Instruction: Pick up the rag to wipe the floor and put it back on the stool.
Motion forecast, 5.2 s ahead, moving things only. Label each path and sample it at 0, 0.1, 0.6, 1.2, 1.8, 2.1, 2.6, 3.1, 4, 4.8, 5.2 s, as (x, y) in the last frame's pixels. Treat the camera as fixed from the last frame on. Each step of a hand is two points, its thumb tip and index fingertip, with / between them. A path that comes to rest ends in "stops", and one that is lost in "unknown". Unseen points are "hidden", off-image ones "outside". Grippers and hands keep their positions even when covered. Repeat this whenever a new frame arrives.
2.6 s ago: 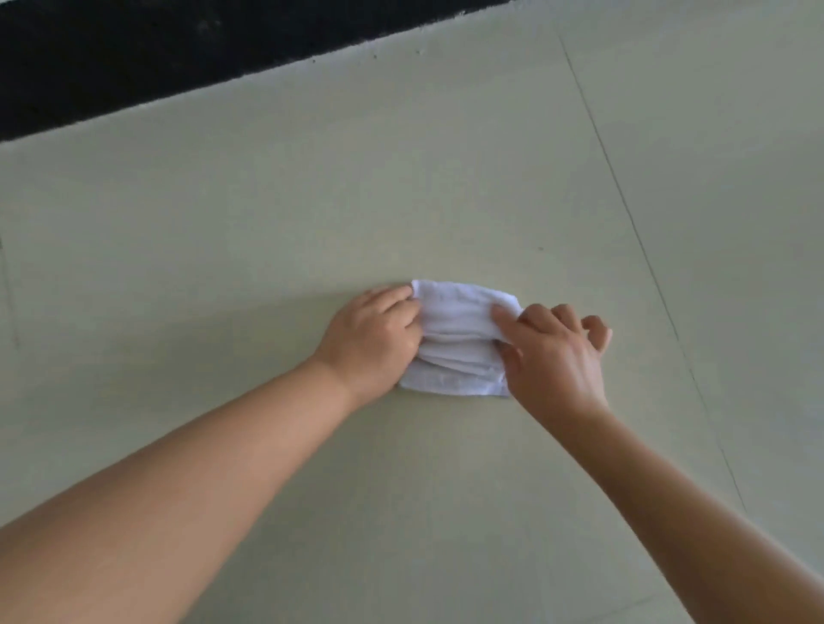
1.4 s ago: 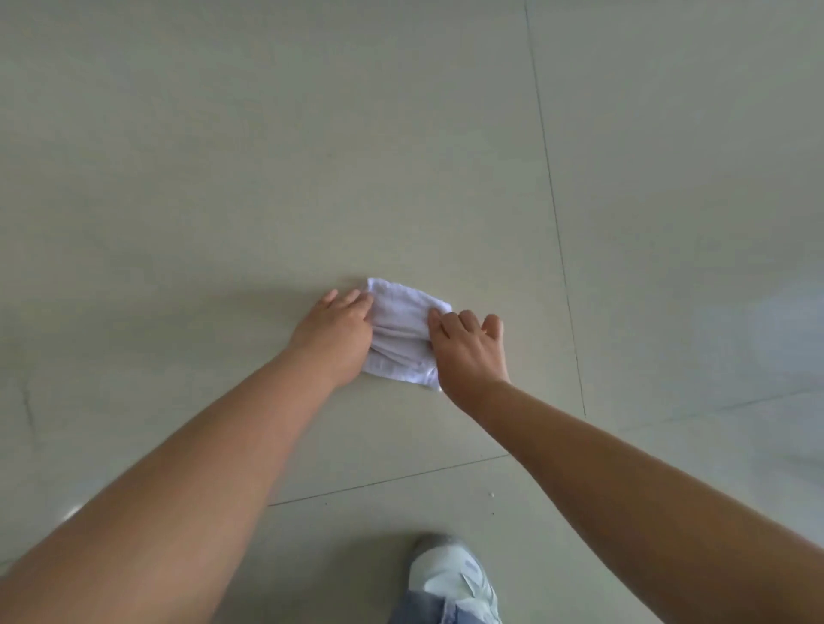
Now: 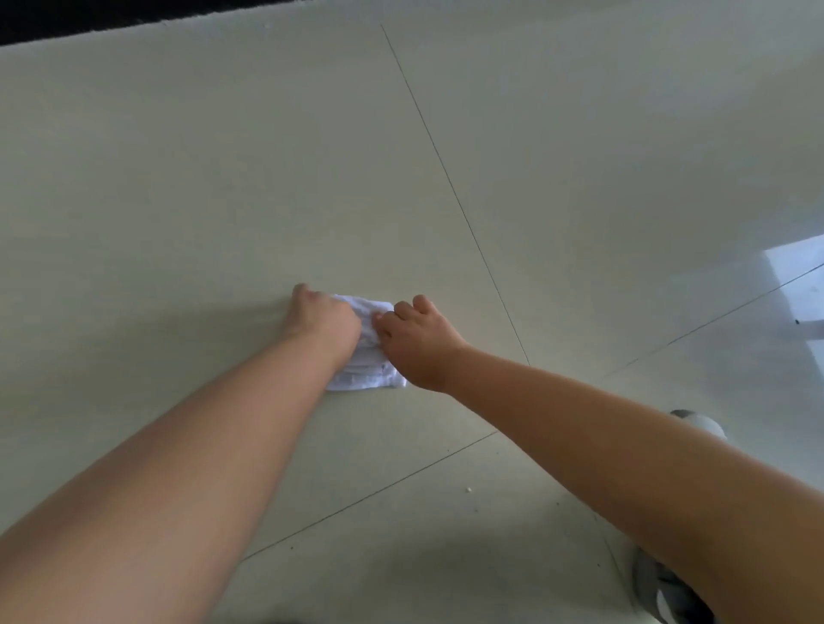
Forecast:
white cloth rag: (367, 344) (383, 343) (513, 328) (458, 349) (471, 228) (463, 248) (454, 151) (471, 202) (396, 160) (561, 281) (578, 155)
left hand: (335, 336)/(340, 322) (349, 332)/(353, 326) (473, 361)/(465, 364) (388, 407)/(402, 383) (441, 213)/(436, 210) (421, 287)/(418, 278) (428, 154)/(421, 158) (437, 234)/(431, 248) (370, 180)/(363, 176) (534, 251)/(527, 251) (564, 159)/(556, 160)
right hand: (420, 374)/(412, 361) (448, 353)/(451, 369) (553, 319)/(533, 305) (495, 333)/(482, 328) (510, 209)/(492, 195) (519, 271)/(506, 250) (483, 130)/(465, 128) (507, 189)/(494, 194) (438, 163)/(422, 152) (611, 329)/(610, 311) (600, 129)/(579, 127)

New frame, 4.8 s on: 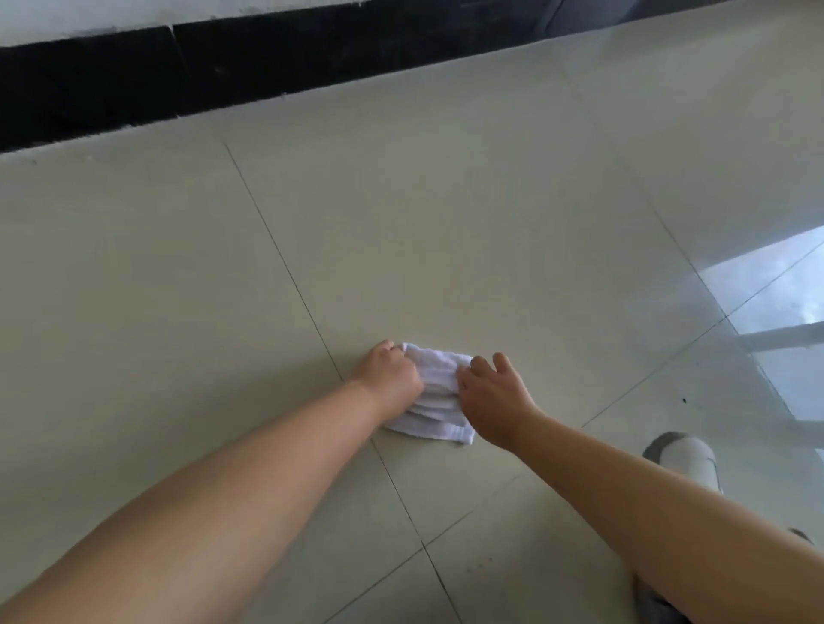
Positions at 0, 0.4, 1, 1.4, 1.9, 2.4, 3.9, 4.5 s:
white cloth rag: (435, 394) (447, 255) (341, 308) (501, 311) (399, 339) (566, 351) (354, 200) (528, 303)
left hand: (401, 367)/(401, 360) (428, 264)/(425, 261) (311, 339)/(307, 348) (472, 327)/(455, 336) (357, 370)/(348, 363) (539, 369)/(520, 378) (318, 225)/(310, 220) (481, 318)/(483, 326)
right hand: (492, 441)/(487, 423) (464, 229)/(448, 225) (375, 300)/(364, 296) (531, 300)/(509, 291) (453, 323)/(437, 333) (601, 352)/(584, 337) (386, 166)/(363, 157) (570, 301)/(542, 281)

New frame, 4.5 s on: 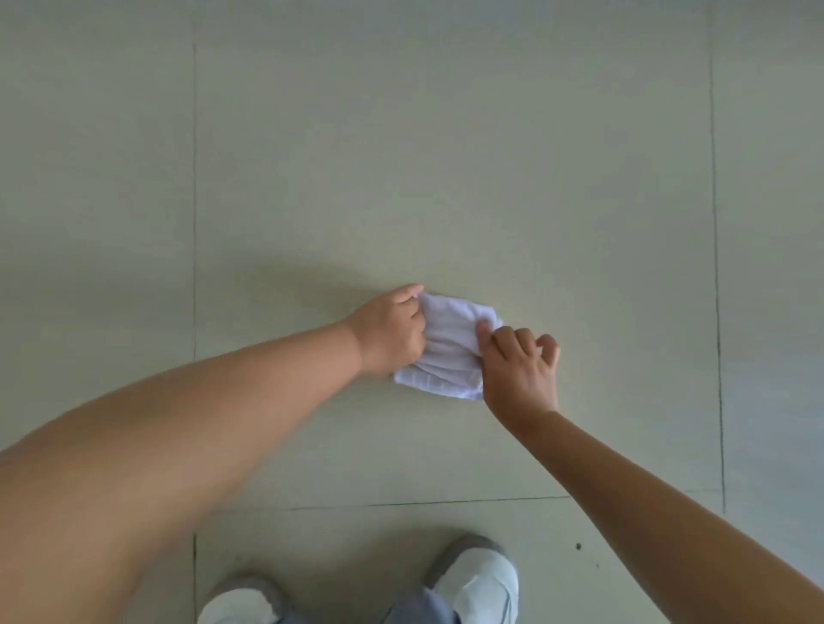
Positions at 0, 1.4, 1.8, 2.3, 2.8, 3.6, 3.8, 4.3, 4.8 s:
white cloth rag: (449, 345) (674, 348) (623, 158) (587, 268) (633, 117) (651, 391) (749, 411) (785, 224) (681, 278)
left hand: (388, 334)/(381, 344) (636, 325)/(622, 329) (589, 141)/(573, 138) (553, 266)/(533, 272) (604, 148)/(579, 174) (610, 381)/(586, 395) (703, 392)/(671, 407) (760, 206)/(745, 202) (655, 247)/(644, 226)
right hand: (500, 367)/(487, 328) (726, 413)/(722, 385) (689, 124)/(668, 116) (645, 278)/(617, 267) (669, 78)/(651, 67) (708, 404)/(674, 381) (794, 440)/(768, 415) outside/(815, 205) (739, 304)/(703, 291)

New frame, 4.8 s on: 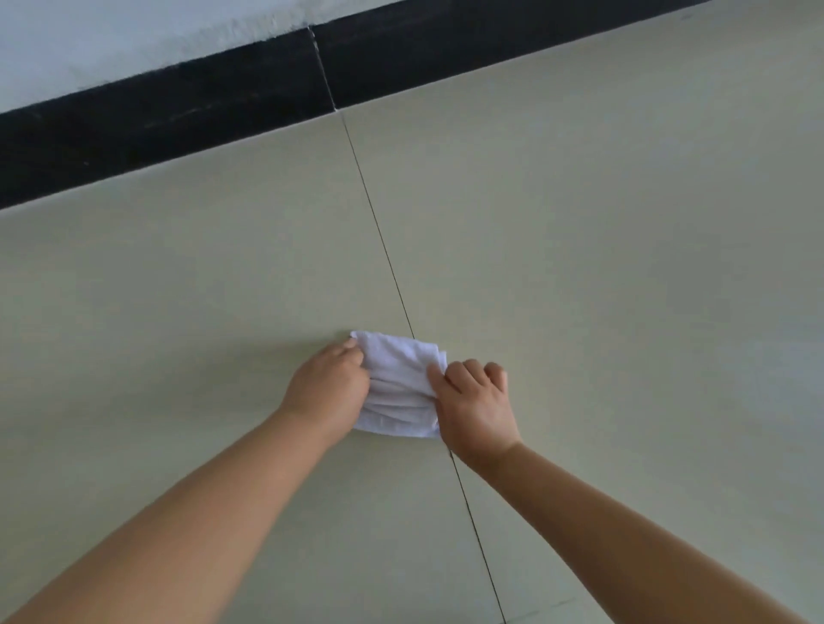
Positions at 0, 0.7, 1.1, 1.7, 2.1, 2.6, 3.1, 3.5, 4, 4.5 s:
white cloth rag: (398, 385) (402, 382) (397, 402) (395, 415) (645, 393) (546, 233) (415, 252) (578, 338) (807, 309) (507, 262)
left hand: (352, 365)/(356, 337) (355, 410)/(366, 350) (359, 402)/(369, 349) (364, 415)/(367, 374) (597, 411)/(586, 380) (523, 256)/(515, 257) (394, 262)/(376, 286) (528, 354)/(526, 348) (769, 327)/(735, 344) (474, 288)/(464, 291)
right hand: (454, 400)/(437, 384) (457, 383)/(437, 365) (453, 412)/(445, 427) (441, 408)/(430, 403) (704, 367)/(682, 362) (580, 180)/(560, 182) (451, 211)/(437, 219) (640, 337)/(611, 331) outside (555, 266)/(547, 261)

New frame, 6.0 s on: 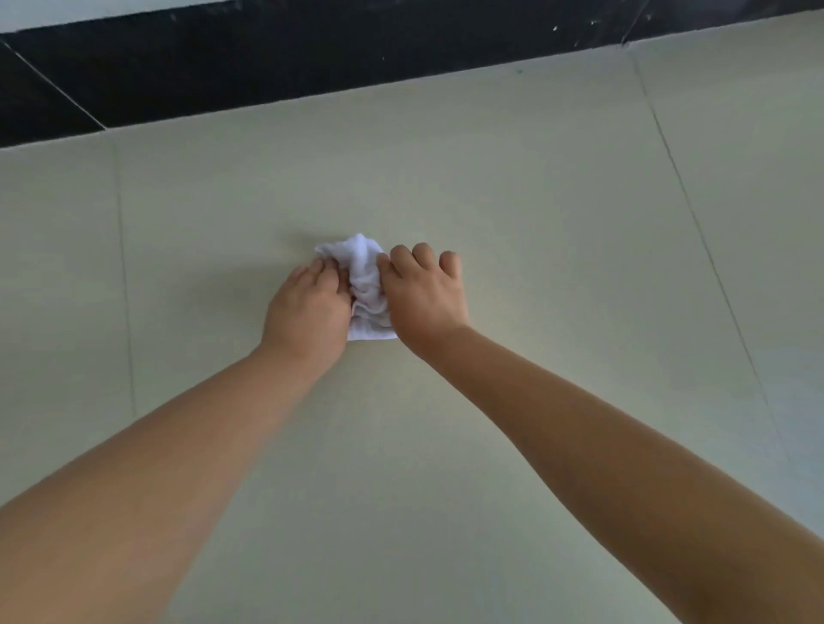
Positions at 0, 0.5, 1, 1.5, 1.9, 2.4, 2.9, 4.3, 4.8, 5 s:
white cloth rag: (364, 288) (439, 530) outside hidden hidden hidden hidden hidden hidden hidden
left hand: (339, 308)/(330, 305) (395, 526)/(394, 529) outside unknown
right hand: (406, 323)/(398, 299) (486, 534)/(466, 516) outside unknown

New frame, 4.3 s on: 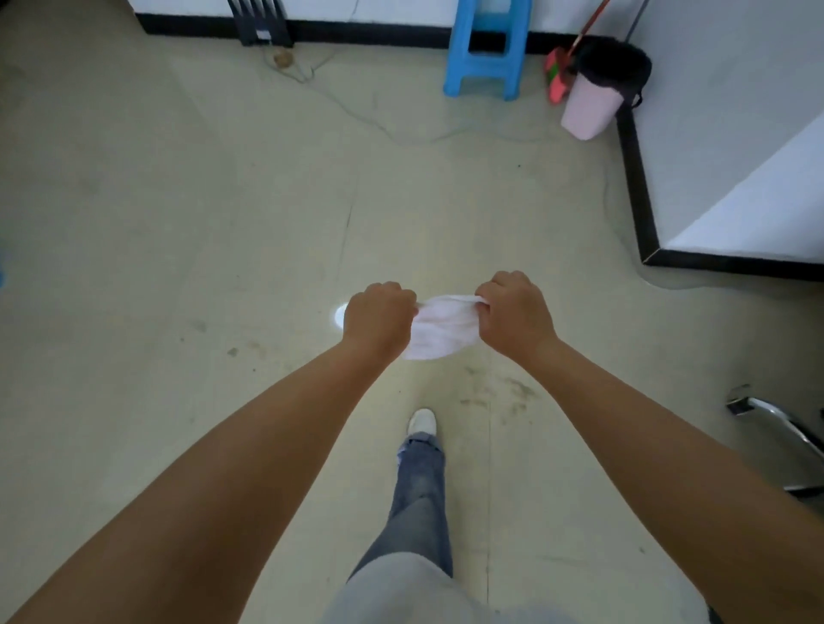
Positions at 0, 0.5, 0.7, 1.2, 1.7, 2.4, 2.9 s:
white cloth rag: (444, 325) (483, 79) (500, 14) outside outside outside outside
left hand: (404, 299)/(402, 305) (459, 57)/(456, 70) outside/(472, 14) outside outside outside outside
right hand: (493, 321)/(487, 321) (514, 61)/(510, 78) outside/(519, 16) outside outside outside outside

